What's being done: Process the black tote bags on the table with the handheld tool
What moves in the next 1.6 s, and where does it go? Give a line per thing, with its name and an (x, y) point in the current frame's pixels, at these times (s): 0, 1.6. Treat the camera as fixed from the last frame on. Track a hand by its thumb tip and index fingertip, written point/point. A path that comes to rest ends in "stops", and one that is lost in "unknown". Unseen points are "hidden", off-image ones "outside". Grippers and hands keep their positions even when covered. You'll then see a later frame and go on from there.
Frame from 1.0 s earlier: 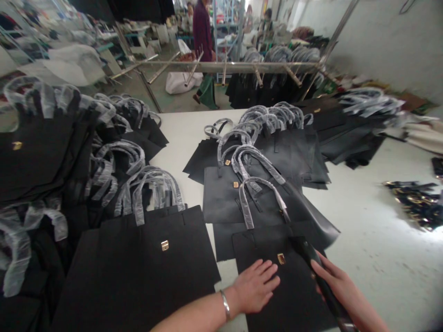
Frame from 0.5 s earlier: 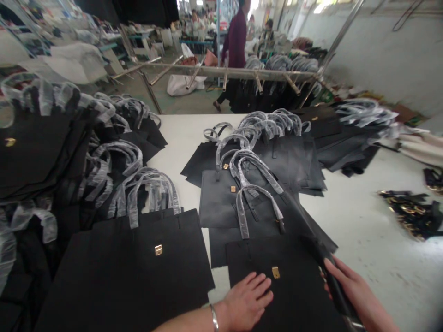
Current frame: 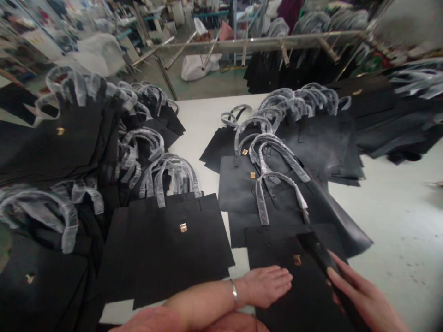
black handheld vacuum nozzle: (328, 270) (289, 268)
right hand: (318, 270)/(316, 255) (286, 265)/(288, 254)

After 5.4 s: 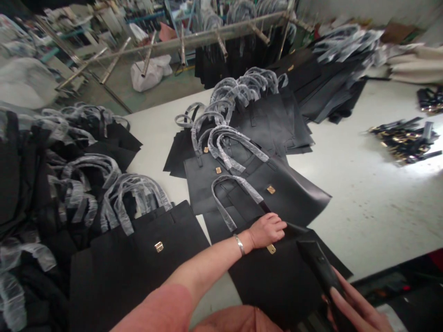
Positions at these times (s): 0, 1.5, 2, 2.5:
black handheld vacuum nozzle: (325, 278) (312, 253) (327, 269) (309, 256)
left hand: (282, 232)/(278, 234) (276, 222)/(280, 225) (284, 232)/(282, 232) (273, 227)/(274, 232)
right hand: (327, 293)/(325, 270) (311, 253)/(314, 240) (326, 274)/(332, 263) (308, 260)/(304, 244)

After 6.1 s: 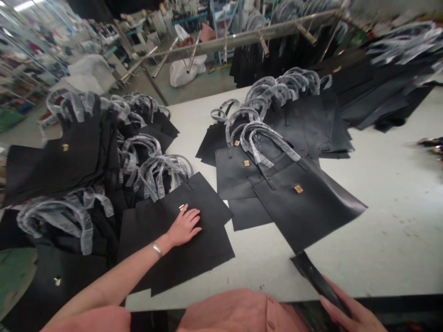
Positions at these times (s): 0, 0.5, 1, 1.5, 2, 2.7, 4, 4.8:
black handheld vacuum nozzle: (320, 283) (328, 264) (358, 272) (333, 250) (318, 230) hidden outside hidden
black tote bag panel with wrapped handle: (307, 203) (307, 199) (288, 229) (279, 243) stops
left hand: (202, 226)/(204, 218) (290, 226)/(298, 219) (269, 250)/(268, 244) (300, 253)/(306, 237) (300, 257)/(304, 240) (297, 258)/(304, 240) (309, 258)/(314, 241) (310, 257)/(314, 241)
right hand: (324, 296)/(318, 278) (324, 268)/(326, 259) (358, 280)/(355, 271) (323, 239)/(320, 236) (306, 216)/(306, 221) unknown

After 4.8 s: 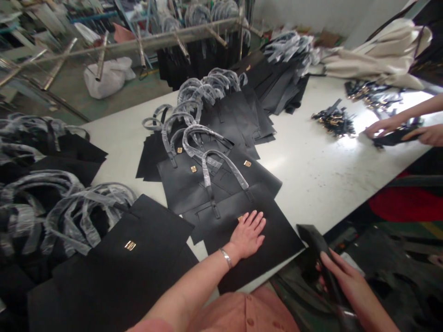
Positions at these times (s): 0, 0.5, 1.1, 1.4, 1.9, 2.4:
black handheld vacuum nozzle: hidden hidden (327, 268) (316, 249) (336, 240) hidden
black tote bag panel with wrapped handle: (249, 234) (249, 234) (249, 234) (249, 234) (249, 234) (264, 237)
left hand: (266, 238)/(266, 221) (266, 237)/(267, 220) (273, 240)/(271, 221) (275, 243)/(274, 224) (276, 243)/(275, 224) (263, 251)/(266, 242)

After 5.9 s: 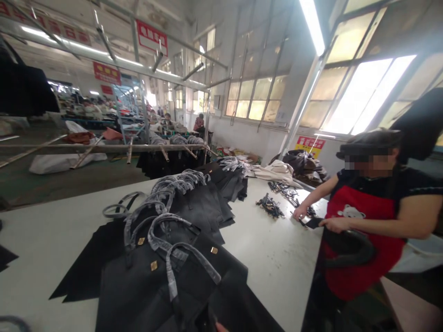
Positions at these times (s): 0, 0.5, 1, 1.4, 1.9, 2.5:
black handheld vacuum nozzle: hidden (277, 330) (277, 327) outside outside outside

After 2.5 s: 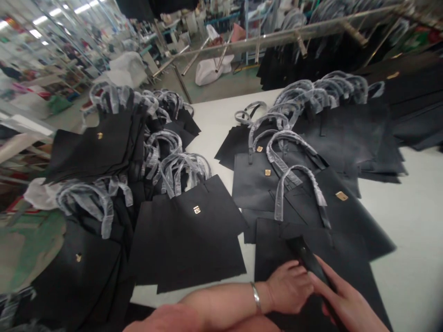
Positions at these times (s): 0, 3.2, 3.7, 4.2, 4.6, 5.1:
black handheld vacuum nozzle: (312, 267) hidden hidden (366, 283) (341, 251) (357, 245)
black tote bag panel with wrapped handle: (350, 212) outside (362, 279) (313, 268) stops
left hand: (308, 296)/(309, 288) outside/(406, 160) (412, 276)/outside (313, 279)/(321, 266) (312, 283)/(319, 270) (311, 281)/(317, 270)

